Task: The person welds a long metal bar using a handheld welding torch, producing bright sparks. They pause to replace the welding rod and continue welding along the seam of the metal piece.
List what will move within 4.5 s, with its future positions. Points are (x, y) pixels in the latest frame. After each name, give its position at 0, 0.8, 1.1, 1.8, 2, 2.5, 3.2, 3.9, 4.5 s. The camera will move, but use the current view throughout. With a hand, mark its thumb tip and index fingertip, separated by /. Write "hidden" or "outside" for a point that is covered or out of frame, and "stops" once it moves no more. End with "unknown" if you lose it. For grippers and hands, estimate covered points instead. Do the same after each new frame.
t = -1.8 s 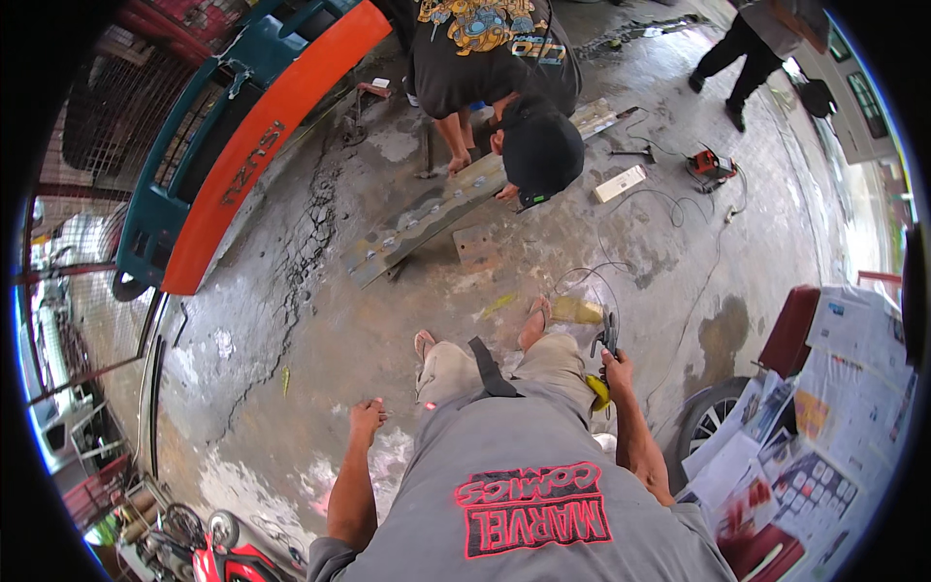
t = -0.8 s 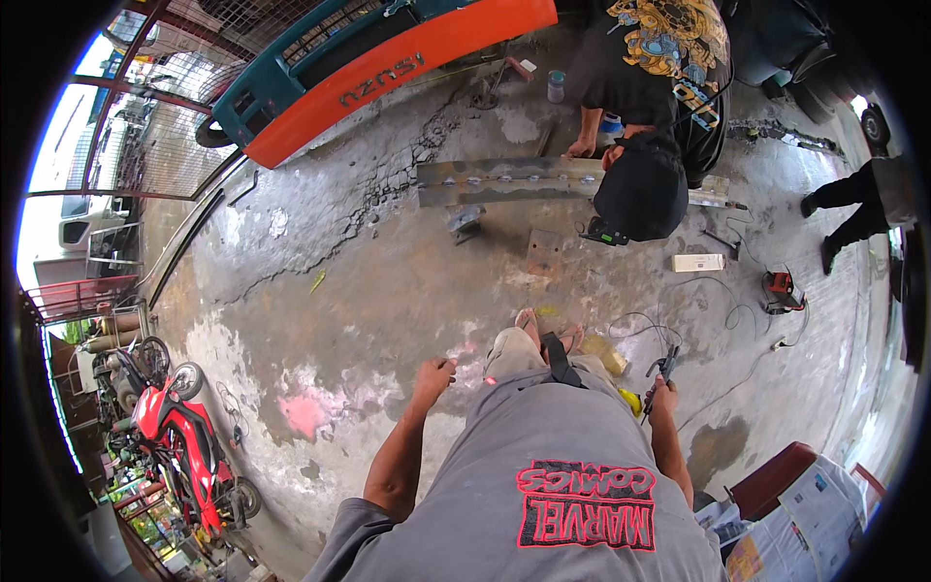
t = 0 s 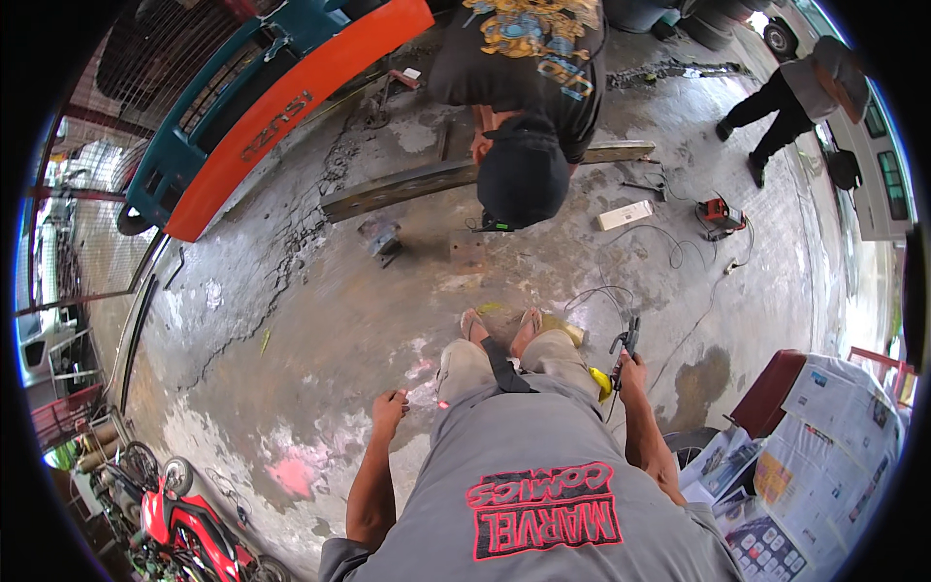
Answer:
black welding electrode holder with rod: (631, 338) (637, 326) (636, 329) (641, 323) (640, 326) (646, 328) (646, 323) (644, 306) (516, 211)
left hand: (403, 390)/(405, 396) (437, 404)/(436, 409) (446, 401)/(444, 404) (445, 394)/(444, 399) (446, 396)/(444, 401) (456, 400)/(451, 405) (466, 405)/(462, 410) (497, 381)/(489, 381) (509, 360)/(506, 360)
right hand: (622, 350)/(620, 356) (631, 336)/(629, 341) (630, 341)/(628, 346) (636, 335)/(634, 340) (637, 337)/(635, 342) (640, 340)/(639, 347) (642, 333)/(641, 339) (632, 325)/(651, 315) (526, 240)/(527, 199)

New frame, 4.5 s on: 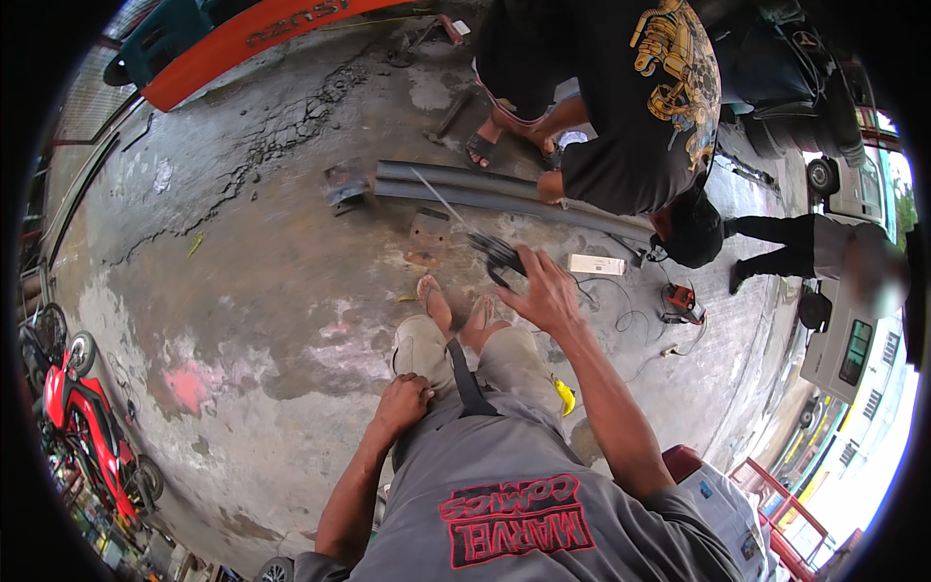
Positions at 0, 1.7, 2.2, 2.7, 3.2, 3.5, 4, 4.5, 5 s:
black welding electrode holder with rod: (502, 256) (481, 250) (524, 214) (531, 221) (515, 216) (525, 213) (515, 209) (511, 206) (499, 205)
left hand: (430, 394)/(427, 391) (490, 310)/(480, 310) (496, 310)/(482, 306) (497, 308)/(485, 304) (495, 306)/(483, 301) (493, 303)/(479, 297) (490, 303)/(476, 297) stops
right hand: (499, 292)/(521, 248) (488, 269)/(493, 241) (521, 234)/(532, 211) (525, 246)/(538, 215) (512, 240)/(519, 210) (518, 229)/(530, 212) (510, 227)/(520, 210) (506, 226)/(518, 202) (500, 230)/(509, 201)

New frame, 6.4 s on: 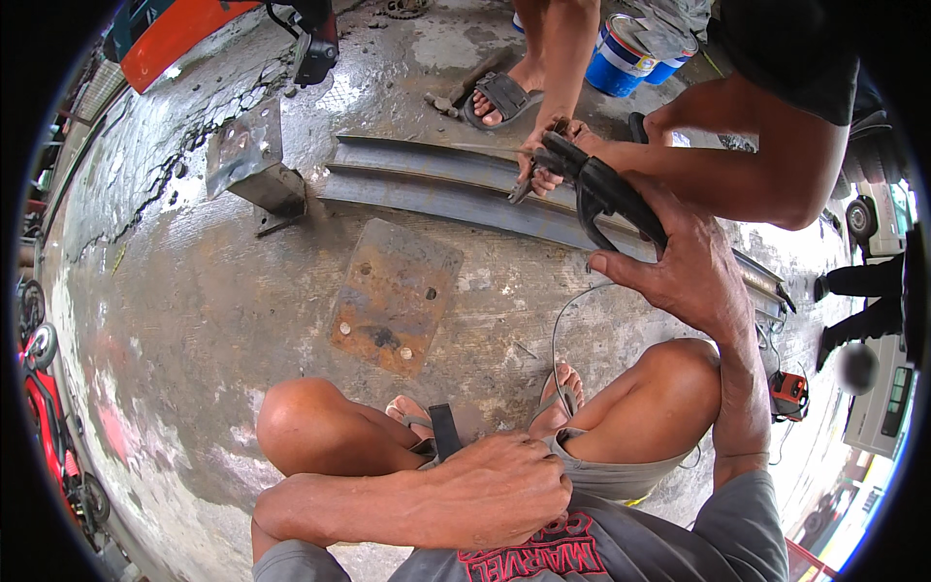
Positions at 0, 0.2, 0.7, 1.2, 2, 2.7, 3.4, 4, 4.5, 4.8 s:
black welding electrode holder with rod: (602, 186) (604, 178) (526, 125) (441, 124) (398, 149) (398, 157) (393, 160) (396, 160) stops
left hand: (545, 511)/(528, 497) (555, 520)/(524, 494) (593, 396)/(532, 386) (469, 186)/(434, 228) (457, 202)/(431, 205) (458, 202)/(407, 222) (449, 203)/(425, 208) (446, 192)/(430, 195) (440, 198)/(430, 205) (441, 203)/(433, 205)
right hand: (601, 267)/(626, 181) (596, 266)/(627, 173) (515, 205)/(548, 124) (428, 178)/(465, 119) (394, 191)/(416, 134) (396, 199)/(415, 143) (394, 198)/(410, 142) (402, 192)/(409, 168) (406, 199)/(406, 147) (410, 197)/(412, 147)

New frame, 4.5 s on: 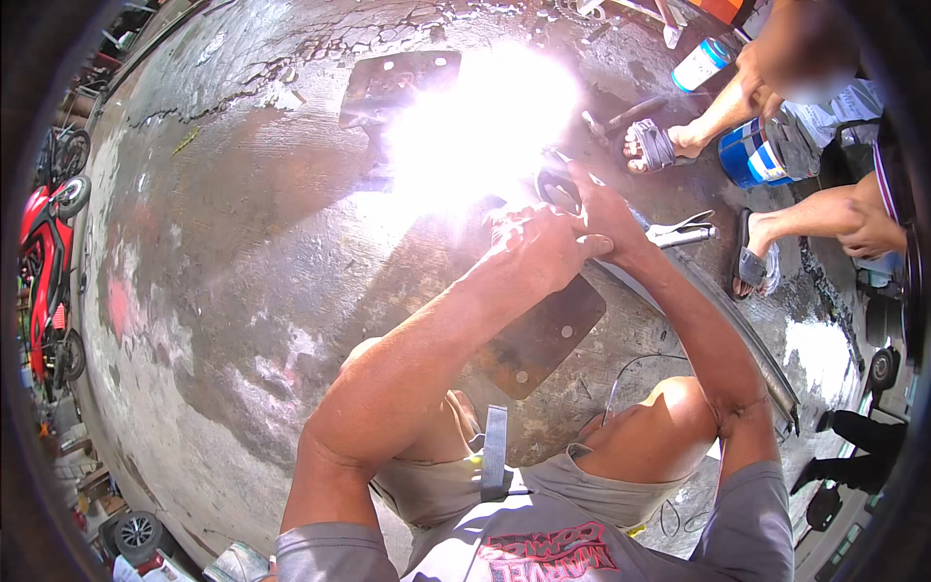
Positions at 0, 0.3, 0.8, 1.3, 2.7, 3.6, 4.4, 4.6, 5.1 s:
black welding electrode holder with rod: (557, 178) (557, 177) (560, 175) (559, 177) (562, 190) (585, 187) (588, 195) stops
left hand: (607, 247)/(583, 241) (599, 248)/(583, 240) (603, 247)/(587, 241) (598, 243)/(578, 239) (600, 244)/(570, 245) (631, 268)/(592, 247) (638, 273)/(585, 270) stops
right hand: (553, 218)/(567, 165) (555, 218)/(571, 168) (560, 215)/(572, 163) (550, 205)/(568, 167) (563, 202)/(571, 174) (571, 229)/(598, 177) (580, 236)/(603, 185) (581, 234)/(601, 182) (587, 228)/(600, 188)

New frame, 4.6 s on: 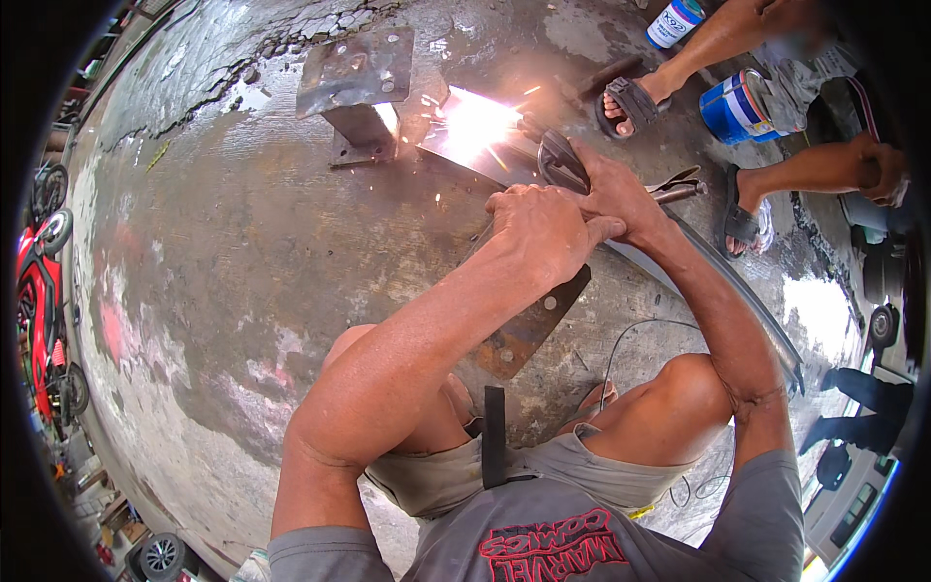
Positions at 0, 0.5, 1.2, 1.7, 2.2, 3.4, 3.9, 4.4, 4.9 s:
black welding electrode holder with rod: (560, 156) (563, 159) (565, 161) (567, 162) (565, 165) (579, 149) (608, 179) (597, 180) (600, 182)
left hand: (619, 233)/(564, 235) (621, 232)/(561, 237) (617, 228)/(568, 232) (618, 230)/(566, 236) (621, 224)/(580, 223) (632, 243)/(565, 202) (649, 296)/(595, 215) (642, 294)/(588, 219) (646, 292)/(581, 278)
right hand: (556, 198)/(573, 141) (562, 190)/(573, 148) (555, 185)/(566, 139) (560, 195)/(572, 136) (562, 186)/(575, 148) (569, 189)/(595, 138) (603, 219)/(625, 164) (591, 220)/(612, 167) (591, 218)/(603, 172)

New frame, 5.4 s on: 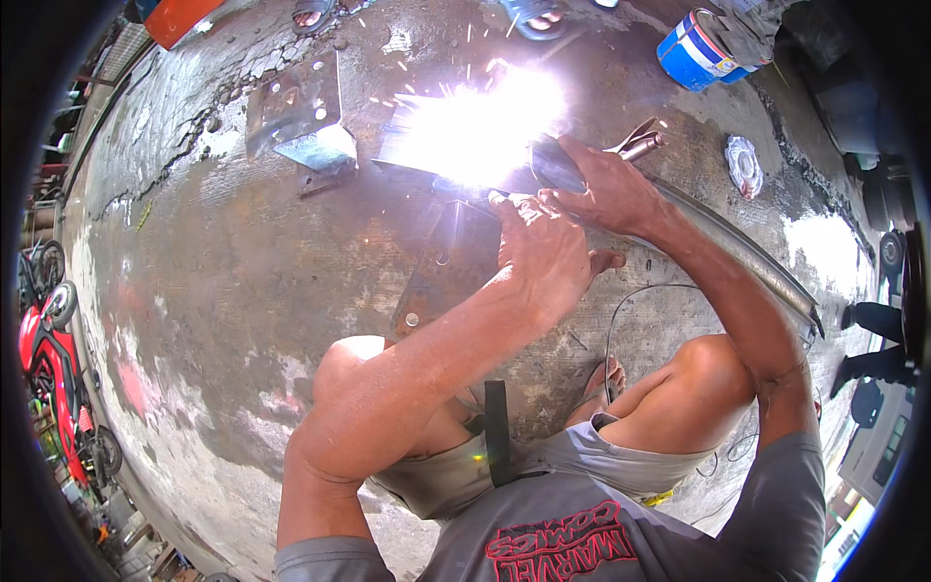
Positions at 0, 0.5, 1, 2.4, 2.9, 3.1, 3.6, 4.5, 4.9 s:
black welding electrode holder with rod: (554, 160) (549, 158) (551, 159) (549, 169) (581, 155) (600, 165) (596, 175) (594, 183) (597, 188)
left hand: (620, 265)/(551, 263) (618, 259)/(548, 249) (617, 262)/(552, 253) (608, 272)/(558, 262) (633, 276)/(568, 194) (642, 300)/(591, 207) (636, 306)/(590, 215) (633, 305)/(583, 217) (632, 305)/(581, 220)
right hand: (552, 195)/(556, 141) (550, 192)/(553, 142) (550, 194)/(551, 135) (545, 204)/(550, 145) (578, 195)/(589, 142) (596, 206)/(614, 150) (593, 214)/(610, 159) (590, 214)/(600, 166) (589, 208)/(592, 156)

